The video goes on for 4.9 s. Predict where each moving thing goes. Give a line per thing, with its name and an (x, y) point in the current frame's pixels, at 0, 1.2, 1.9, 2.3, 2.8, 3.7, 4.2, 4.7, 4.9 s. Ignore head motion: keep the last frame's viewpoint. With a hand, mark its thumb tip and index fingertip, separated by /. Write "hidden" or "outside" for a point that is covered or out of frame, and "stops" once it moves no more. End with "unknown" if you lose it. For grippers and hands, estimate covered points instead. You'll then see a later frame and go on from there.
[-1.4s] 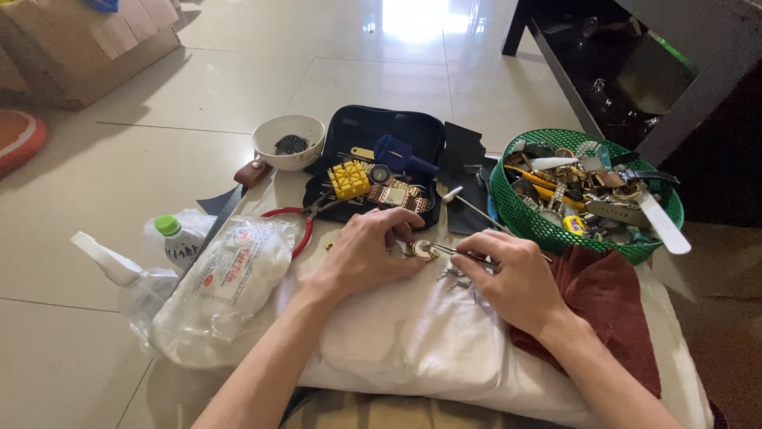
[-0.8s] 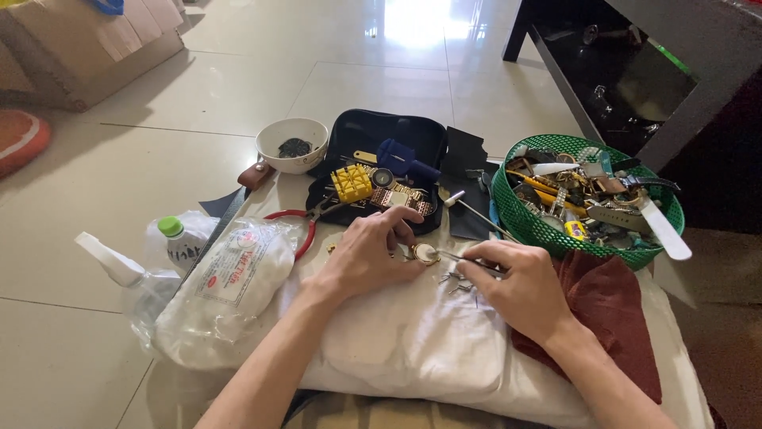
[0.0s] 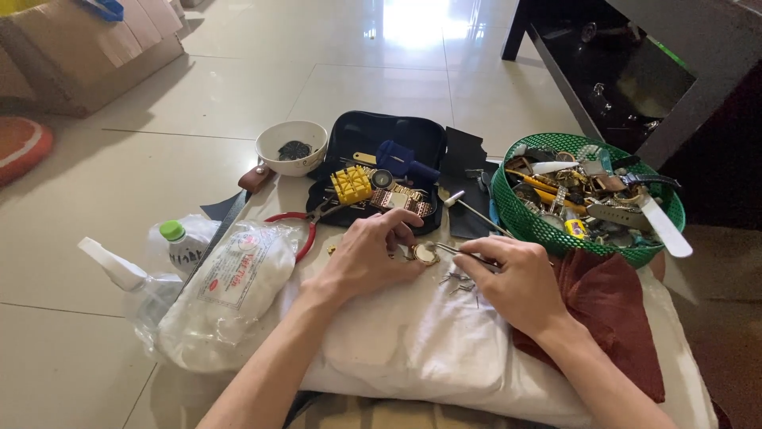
left hand: (422, 270)/(423, 224) (431, 271)/(423, 249) (424, 265)/(427, 240) (425, 265)/(427, 240) (433, 267)/(427, 243) (430, 257)/(427, 243) (431, 251)/(430, 243) (433, 252)/(429, 242) (431, 246)/(429, 240)

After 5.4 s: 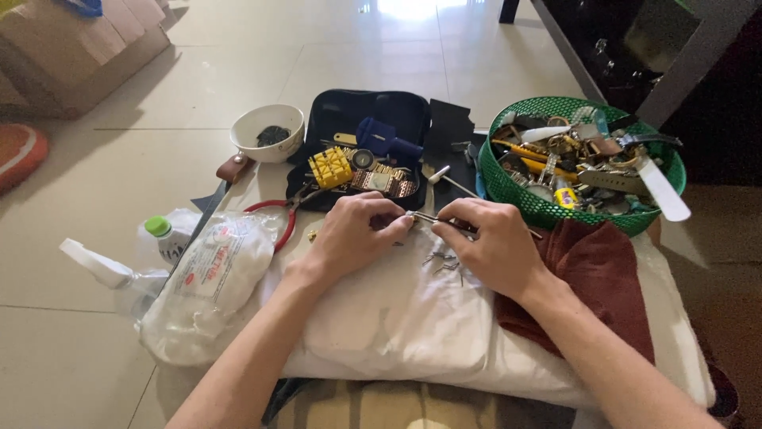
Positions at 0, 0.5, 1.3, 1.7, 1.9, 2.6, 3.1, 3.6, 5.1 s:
left hand: (408, 220)/(407, 218) (403, 215)/(405, 216) (407, 245)/(405, 213) (406, 248)/(404, 211) (406, 247)/(403, 210) (406, 244)/(407, 217) (408, 243)/(407, 216) (405, 244)/(405, 217) (403, 247)/(403, 215)

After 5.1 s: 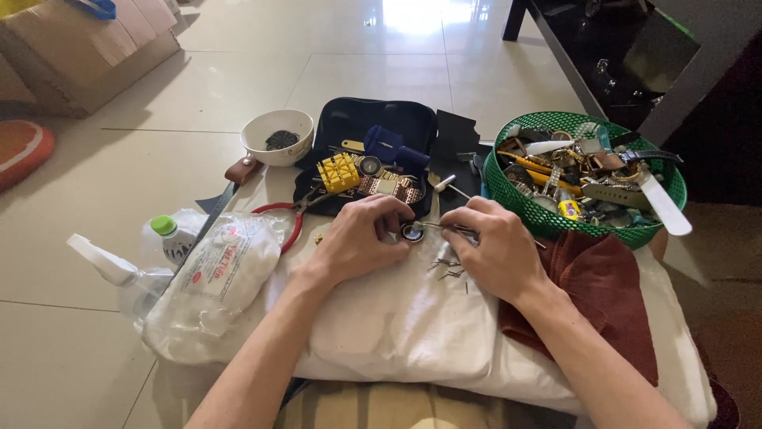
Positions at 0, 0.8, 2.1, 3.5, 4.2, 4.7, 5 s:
metal tweezers: (449, 228) (452, 237) (463, 217) (457, 223) stops
round watch case with blue dial: (412, 231) (414, 230) (406, 210) (396, 212) stops
left hand: (410, 251)/(411, 220) (411, 247)/(404, 221) (395, 223)/(380, 218) (379, 207)/(385, 198) (343, 213)/(370, 217) (361, 229)/(366, 226) (384, 225)/(368, 218)
right hand: (446, 235)/(439, 226) (439, 243)/(431, 231) (456, 220)/(452, 207) (452, 223)/(448, 212) stops

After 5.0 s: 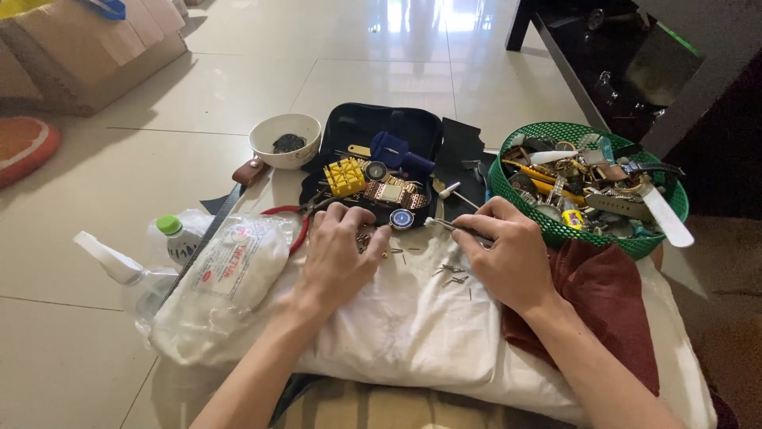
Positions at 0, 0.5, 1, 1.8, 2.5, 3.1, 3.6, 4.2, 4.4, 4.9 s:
bunch of gold watch links: (366, 241) (367, 240) (367, 240) (369, 242) (379, 247) (379, 249) (381, 254) (393, 256) (393, 256) (400, 247)
left hand: (388, 231)/(373, 223) (381, 243)/(358, 223) (376, 239)/(349, 208) (395, 255)/(365, 217) (398, 257)/(383, 226) (400, 255)/(389, 228) (403, 259)/(397, 246) (379, 225)/(367, 222) (375, 219)/(373, 235) (417, 243)/(397, 240)

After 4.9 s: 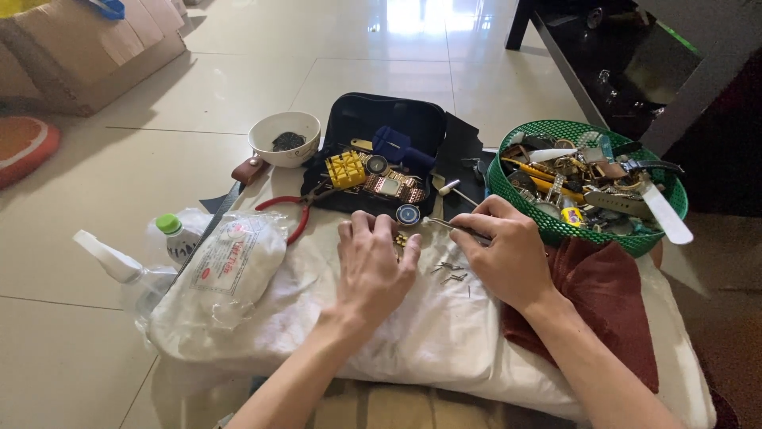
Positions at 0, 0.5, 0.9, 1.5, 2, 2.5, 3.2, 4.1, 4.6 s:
round watch case with blue dial: (408, 214) (421, 225) (421, 225) (420, 223) (419, 223) (408, 219) (387, 203) stops
bunch of gold watch links: (399, 243) (385, 261) stops
left hand: (416, 240)/(396, 237) (386, 215)/(384, 210) (431, 250)/(405, 218) (430, 236)/(411, 214) (425, 239)/(416, 214) (405, 227)/(407, 208) (380, 207)/(379, 189) (405, 251)/(406, 241) (402, 246)/(404, 240)

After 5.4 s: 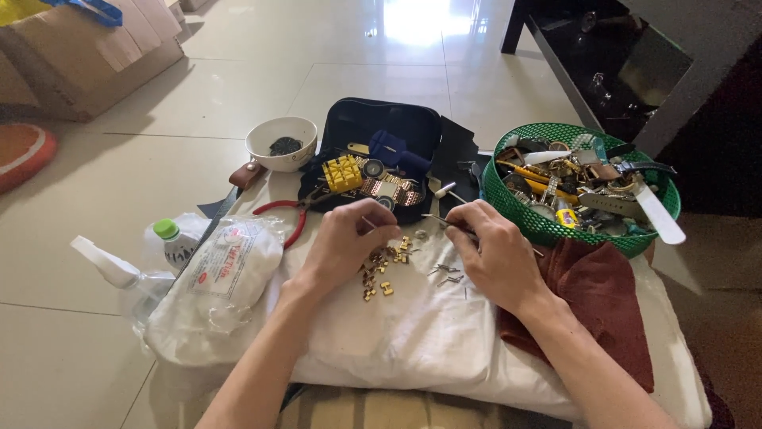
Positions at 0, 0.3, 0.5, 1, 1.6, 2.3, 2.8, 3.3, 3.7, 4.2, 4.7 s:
metal tweezers: (455, 226) (451, 230) (453, 232) (451, 237) (450, 233) (446, 234) (444, 239) (448, 232) (449, 230) (448, 232) (445, 236)
thin metal pin: (371, 223) (380, 224) (383, 224) (390, 224) (410, 228) (408, 227) (407, 231) (413, 224) (415, 222) (415, 225) (410, 228)
left hand: (399, 238)/(396, 228) (409, 248)/(408, 231) (397, 244)/(395, 225) (399, 240)/(400, 223) (418, 247)/(418, 219) (413, 246)/(414, 222) (411, 248)/(414, 224) (411, 241)/(413, 222) (409, 229)/(414, 217) (408, 230)/(414, 218) (410, 243)/(415, 217)
right hand: (448, 233)/(445, 222) (446, 236)/(440, 226) (447, 238)/(446, 226) (447, 242)/(441, 231) (445, 238)/(442, 228) (442, 241)/(435, 232) (442, 241)/(434, 232) (442, 239)/(435, 228) (442, 239)/(437, 226) (443, 241)/(437, 228) (441, 241)/(434, 233)

